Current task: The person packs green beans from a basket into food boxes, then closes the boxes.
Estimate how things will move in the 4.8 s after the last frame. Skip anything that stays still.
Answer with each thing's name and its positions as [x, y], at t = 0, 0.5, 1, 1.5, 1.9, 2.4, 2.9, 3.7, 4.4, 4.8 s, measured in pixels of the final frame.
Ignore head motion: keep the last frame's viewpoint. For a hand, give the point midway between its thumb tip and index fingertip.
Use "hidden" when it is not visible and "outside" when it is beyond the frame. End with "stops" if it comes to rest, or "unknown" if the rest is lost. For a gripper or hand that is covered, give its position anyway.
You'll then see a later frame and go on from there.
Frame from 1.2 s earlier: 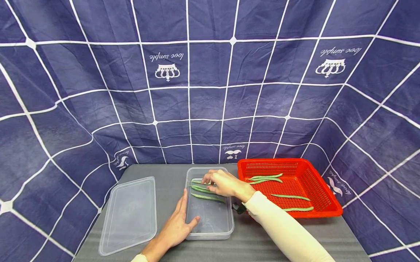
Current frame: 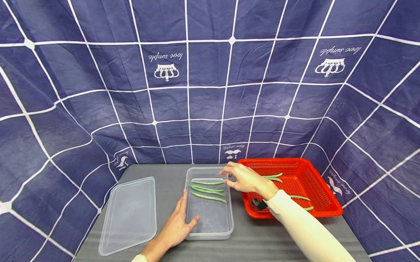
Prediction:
green bean: [292, 196] [292, 196] [292, 196] [292, 196] [292, 196] [292, 196] [290, 193] [285, 190] [275, 186] [272, 184]
right hand: [219, 181] [234, 179] [252, 180] [266, 186] [279, 194] [289, 200] [289, 197] [285, 193] [275, 189] [272, 186]

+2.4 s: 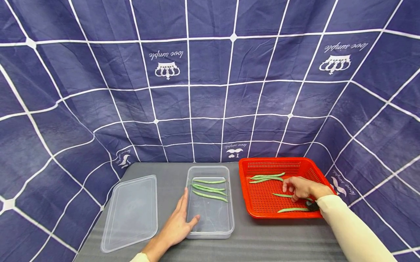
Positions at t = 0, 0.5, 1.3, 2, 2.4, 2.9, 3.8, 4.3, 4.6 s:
green bean: [291, 196] [290, 195] [286, 191] [277, 186] [275, 185] [270, 183] [249, 180] [239, 180] [232, 182]
right hand: [291, 200] [292, 198] [287, 194] [277, 188] [274, 186] [269, 184] [249, 182] [238, 183] [230, 185]

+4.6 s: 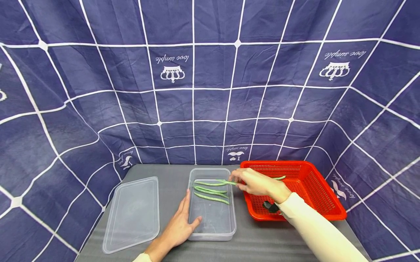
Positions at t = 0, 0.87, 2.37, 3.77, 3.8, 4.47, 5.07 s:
green bean: [235, 183] [213, 188] [211, 207] stops
right hand: [232, 186] [210, 190] [212, 191] [253, 174] [254, 174] [266, 181] [267, 186]

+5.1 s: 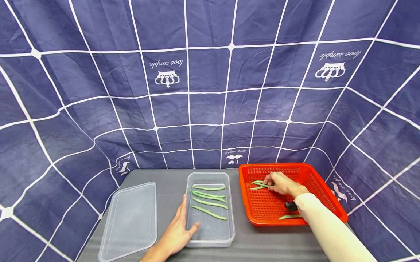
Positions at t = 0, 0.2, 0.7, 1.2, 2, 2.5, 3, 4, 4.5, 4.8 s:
green bean: [267, 186] [267, 187] [267, 187] [269, 185] [259, 178] [250, 180] [236, 187] [211, 199] [206, 204] [205, 206]
right hand: [266, 189] [267, 190] [267, 188] [267, 186] [260, 180] [251, 183] [235, 189] [208, 203] [203, 208] [202, 209]

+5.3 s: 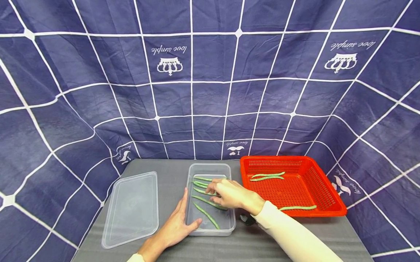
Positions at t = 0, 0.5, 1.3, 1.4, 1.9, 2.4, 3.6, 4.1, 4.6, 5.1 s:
right hand: [206, 199] [214, 194] [234, 180] [237, 178] [249, 174] [258, 175] [266, 186] [267, 186] [267, 183] [268, 181]

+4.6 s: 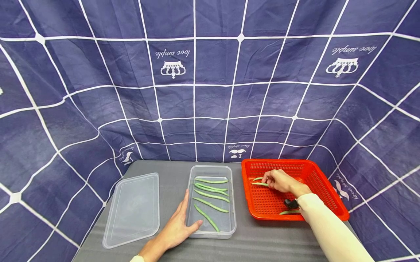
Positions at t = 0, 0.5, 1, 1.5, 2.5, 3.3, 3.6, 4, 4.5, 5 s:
green bean: [268, 185] [269, 182] [267, 179] [262, 177] [251, 179] [235, 185] [227, 187] [219, 191] [213, 194] [211, 196]
right hand: [268, 186] [269, 184] [267, 181] [262, 179] [250, 180] [234, 187] [226, 190] [218, 194] [209, 198] [206, 200]

